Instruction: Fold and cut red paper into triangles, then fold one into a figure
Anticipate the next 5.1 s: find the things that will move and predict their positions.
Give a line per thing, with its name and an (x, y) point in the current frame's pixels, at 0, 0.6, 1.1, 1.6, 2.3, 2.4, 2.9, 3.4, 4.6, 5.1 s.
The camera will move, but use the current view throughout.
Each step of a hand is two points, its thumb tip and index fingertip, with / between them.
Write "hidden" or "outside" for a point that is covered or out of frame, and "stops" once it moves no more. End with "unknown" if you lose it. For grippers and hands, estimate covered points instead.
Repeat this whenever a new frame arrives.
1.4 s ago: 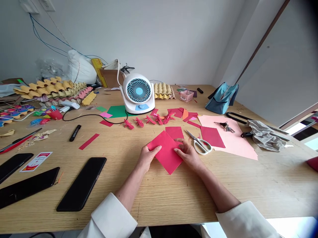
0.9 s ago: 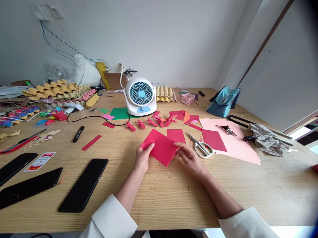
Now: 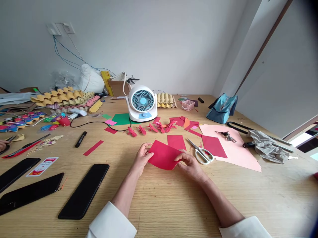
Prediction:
red paper sheet: (164, 155) (163, 168) (162, 171) (163, 173) (165, 169) (165, 168) (169, 163) stops
left hand: (156, 152)/(152, 145) (161, 157)/(163, 153) (162, 158)/(166, 158) (168, 162)/(169, 166) (166, 159)/(164, 162) (166, 158)/(164, 162) (166, 159)/(165, 162) (167, 159)/(165, 162) (166, 157)/(164, 161) (164, 156)/(162, 159)
right hand: (176, 162)/(175, 162) (173, 169)/(171, 169) (171, 173)/(172, 172) (171, 169)/(172, 168) (175, 160)/(178, 160) (176, 159)/(178, 156) (178, 157)/(177, 154) (180, 155)/(178, 152) (183, 152)/(178, 151) (182, 152)/(179, 152)

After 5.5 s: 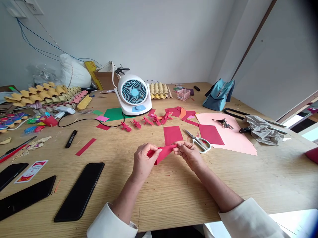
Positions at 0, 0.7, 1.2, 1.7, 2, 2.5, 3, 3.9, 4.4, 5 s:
red paper sheet: (163, 153) (162, 153) (163, 159) (163, 162) (162, 161) (161, 161) (162, 166) (164, 167) (165, 168) (162, 164)
left hand: (159, 149)/(157, 153) (158, 149)/(156, 144) (160, 151)/(161, 146) (162, 154)/(160, 143) (161, 152)/(158, 149) (161, 153)/(159, 156) (163, 157)/(161, 160) (161, 161)/(161, 162) (161, 170)/(165, 166) (167, 183)/(168, 168)
right hand: (178, 144)/(176, 144) (177, 145)/(175, 145) (172, 151)/(172, 151) (170, 154)/(173, 157) (171, 153)/(174, 156) (169, 155)/(172, 158) (169, 159)/(171, 163) (169, 162)/(167, 163) (170, 166)/(165, 166) (170, 165)/(165, 166)

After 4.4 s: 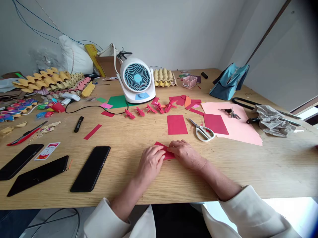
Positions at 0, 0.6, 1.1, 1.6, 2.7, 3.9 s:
red paper sheet: (167, 153) (164, 150) (162, 149) (160, 150) (158, 152) (162, 154)
left hand: (163, 154)/(166, 151) (169, 166)/(170, 153) (172, 171)/(171, 154) (179, 173)/(172, 155) (182, 181)/(171, 154) (163, 176)/(156, 157)
right hand: (171, 151)/(167, 152) (172, 151)/(166, 151) (174, 150)/(165, 150) (176, 150)/(165, 150) (176, 174)/(170, 157) (179, 172)/(182, 155)

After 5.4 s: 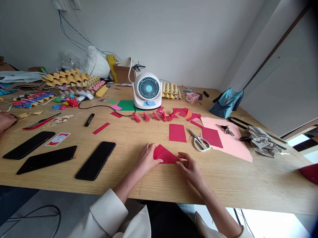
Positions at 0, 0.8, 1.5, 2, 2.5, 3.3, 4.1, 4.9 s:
red paper sheet: (165, 156) (163, 156) (167, 135) (168, 138) (163, 134) (159, 136) (164, 137) (157, 133)
white-handled scissors: (199, 141) (199, 141) (199, 141) (199, 141) (199, 141) (199, 141) (199, 141) (194, 134)
left hand: (161, 160)/(158, 147) (159, 156)/(155, 143) (165, 134)/(163, 136) (164, 140)/(161, 144) (156, 132)/(152, 136) (152, 129)/(149, 133) (160, 138)/(160, 138) (154, 132)/(154, 127)
right hand: (178, 162)/(178, 155) (169, 159)/(170, 153) (164, 141)/(165, 143) (163, 145)/(166, 148) (164, 147)/(166, 151) (164, 143)/(164, 144) (167, 141)/(168, 145) (194, 136)/(195, 138)

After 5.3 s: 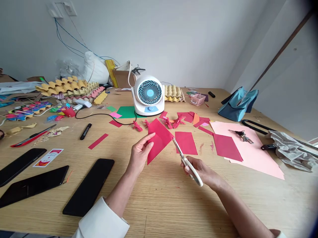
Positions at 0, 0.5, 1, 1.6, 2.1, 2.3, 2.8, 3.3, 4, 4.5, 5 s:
red paper sheet: (158, 138) (156, 137) (156, 137) (162, 142) (162, 143) stops
left hand: (154, 143)/(154, 134) (154, 143)/(152, 132) (154, 144)/(151, 130) (159, 149)/(160, 134) (160, 150)/(161, 135) (160, 150)/(161, 135) (160, 150)/(160, 134) (160, 150)/(161, 135) (160, 150)/(160, 135) (160, 150)/(159, 135) (162, 152)/(161, 136)
right hand: (182, 167)/(184, 170) (180, 168)/(183, 174) (179, 170)/(184, 177) (178, 171)/(183, 176) (178, 170)/(183, 177) (178, 169)/(182, 176) (179, 169)/(180, 176) (179, 169)/(180, 176) (177, 170)/(184, 177) stops

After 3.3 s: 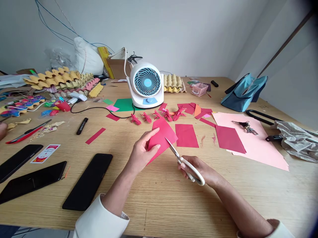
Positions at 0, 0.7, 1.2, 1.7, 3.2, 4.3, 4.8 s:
red paper sheet: (161, 138) (161, 138) (161, 138) (162, 139) (163, 141) (166, 143) (167, 143)
left hand: (159, 145)/(159, 128) (158, 144)/(159, 128) (158, 144)/(158, 128) (161, 146)/(160, 130) (162, 147)/(157, 128) (166, 150)/(161, 131) (164, 147)/(163, 138)

